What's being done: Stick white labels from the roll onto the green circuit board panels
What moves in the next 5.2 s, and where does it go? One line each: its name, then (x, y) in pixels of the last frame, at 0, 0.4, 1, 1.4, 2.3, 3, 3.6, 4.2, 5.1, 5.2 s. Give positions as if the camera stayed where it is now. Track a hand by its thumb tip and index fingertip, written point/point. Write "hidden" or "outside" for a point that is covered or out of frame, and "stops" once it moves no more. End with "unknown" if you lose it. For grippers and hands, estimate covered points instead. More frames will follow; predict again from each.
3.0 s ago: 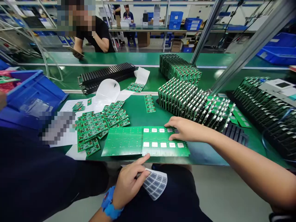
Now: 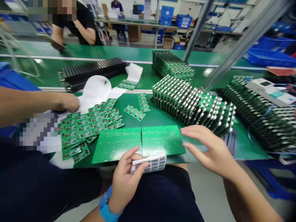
white label sheet: (152, 164) (158, 163) (158, 165) (156, 164) (156, 177) (155, 175) (155, 169) (157, 181) (154, 183) (154, 183)
left hand: (143, 163)/(140, 150) (153, 155)/(156, 151) (151, 155)/(154, 157) (149, 154)/(152, 156) (154, 162)/(156, 164) (153, 159)/(155, 162) (145, 155)/(153, 155) (150, 161)/(154, 162) (151, 162)/(154, 154) (151, 162)/(154, 154)
right hand: (193, 144)/(189, 133) (162, 157)/(162, 158) (165, 156)/(165, 156) (165, 154)/(161, 154) (175, 127)/(176, 132) (167, 127)/(161, 123) (152, 157)/(149, 157) (161, 128)/(163, 131) (152, 130)/(149, 128) (153, 130)/(150, 129)

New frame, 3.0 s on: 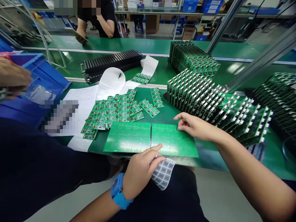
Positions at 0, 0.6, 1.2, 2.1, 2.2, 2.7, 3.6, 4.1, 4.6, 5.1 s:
white label sheet: (163, 173) (164, 168) (164, 180) (161, 181) (160, 181) (155, 163) (157, 179) (155, 176) (139, 173) (138, 165)
left hand: (162, 157)/(164, 160) (154, 152)/(163, 153) (158, 158)/(163, 160) (160, 160)/(164, 152) (159, 160)/(164, 152) (149, 158)/(153, 149) (155, 163)/(157, 164) (156, 163)/(159, 162) (134, 160)/(138, 158) (124, 154)/(135, 153)
right hand: (180, 126)/(174, 121) (161, 155)/(158, 155) (173, 126)/(175, 130) (163, 127)/(160, 124) (165, 127)/(162, 126) (162, 157)/(164, 161) (157, 126)/(159, 130) (156, 125)/(156, 121) (144, 125)/(141, 119) (134, 139)/(132, 138)

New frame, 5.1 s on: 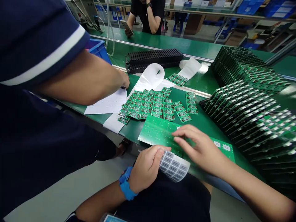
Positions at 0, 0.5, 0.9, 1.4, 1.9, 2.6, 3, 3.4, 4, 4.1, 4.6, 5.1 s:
white label sheet: (174, 166) (167, 173) (163, 171) (163, 171) (162, 173) (162, 165) (160, 161) (154, 161) (154, 159) (153, 159) (152, 159) (151, 166)
left hand: (162, 150)/(170, 152) (158, 152)/(165, 154) (156, 150)/(163, 148) (157, 151)/(163, 148) (157, 151)/(163, 151) (156, 149)/(159, 150) (151, 145)/(154, 148) (148, 148)/(151, 144) (145, 146)/(150, 143) (143, 146)/(150, 144) (140, 146)/(150, 146) (138, 152)/(146, 153)
right hand: (176, 139)/(173, 137) (176, 128)/(178, 134) (172, 126)/(173, 130) (168, 121)/(165, 116) (165, 124)/(161, 122) (165, 153)/(166, 161) (167, 143)/(168, 150) (156, 119)/(159, 123) (153, 115)/(151, 109) (150, 117)/(148, 110) (149, 125)/(145, 124) (140, 139)/(146, 144)

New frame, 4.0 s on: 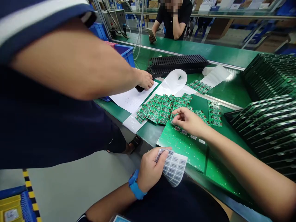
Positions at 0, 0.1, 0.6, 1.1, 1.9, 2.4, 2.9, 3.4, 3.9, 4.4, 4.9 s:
white label sheet: (174, 166) (174, 167) (174, 167) (172, 174) (170, 175) (168, 171) (169, 169) (175, 177) (177, 181) (175, 179) (176, 177)
left hand: (166, 152)/(171, 149) (165, 151)/(171, 150) (162, 150)/(171, 152) (160, 156)/(166, 159) (160, 158)/(167, 153) (159, 166)/(159, 154) (163, 160)/(161, 154) (168, 159)/(168, 164) (171, 164)/(173, 164) (171, 162)/(173, 161) (165, 157)/(173, 157)
right hand: (175, 121)/(174, 115) (171, 122)/(170, 115) (173, 131)/(169, 129) (165, 144)/(169, 150) (169, 135)/(171, 132) (172, 139)/(172, 135) (182, 150)/(180, 146) (179, 169)/(174, 160) (187, 142)/(189, 148) (186, 143)/(188, 139) (191, 148)/(190, 146)

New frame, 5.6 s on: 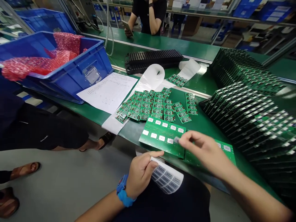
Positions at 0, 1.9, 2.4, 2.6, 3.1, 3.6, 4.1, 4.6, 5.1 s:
white label sheet: (166, 177) (171, 163) (176, 168) (178, 170) (185, 177) (184, 172) (196, 176) (208, 181) (207, 188)
left hand: (155, 160)/(162, 161) (175, 166)/(175, 158) unknown

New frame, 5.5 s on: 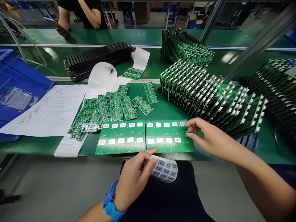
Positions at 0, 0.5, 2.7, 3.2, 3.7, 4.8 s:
white label sheet: (164, 170) (163, 163) hidden (136, 162) (155, 168) (164, 159)
green circuit board panel: (122, 137) (122, 137) (269, 126) (259, 124) (263, 123) (263, 123)
green circuit board panel: (169, 136) (169, 136) (264, 132) (254, 128) (257, 121) (257, 121)
right hand: (188, 136)/(185, 130) (189, 140)/(187, 139) (276, 126)/outside (275, 108)/(281, 112) outside (185, 141)/(186, 146)

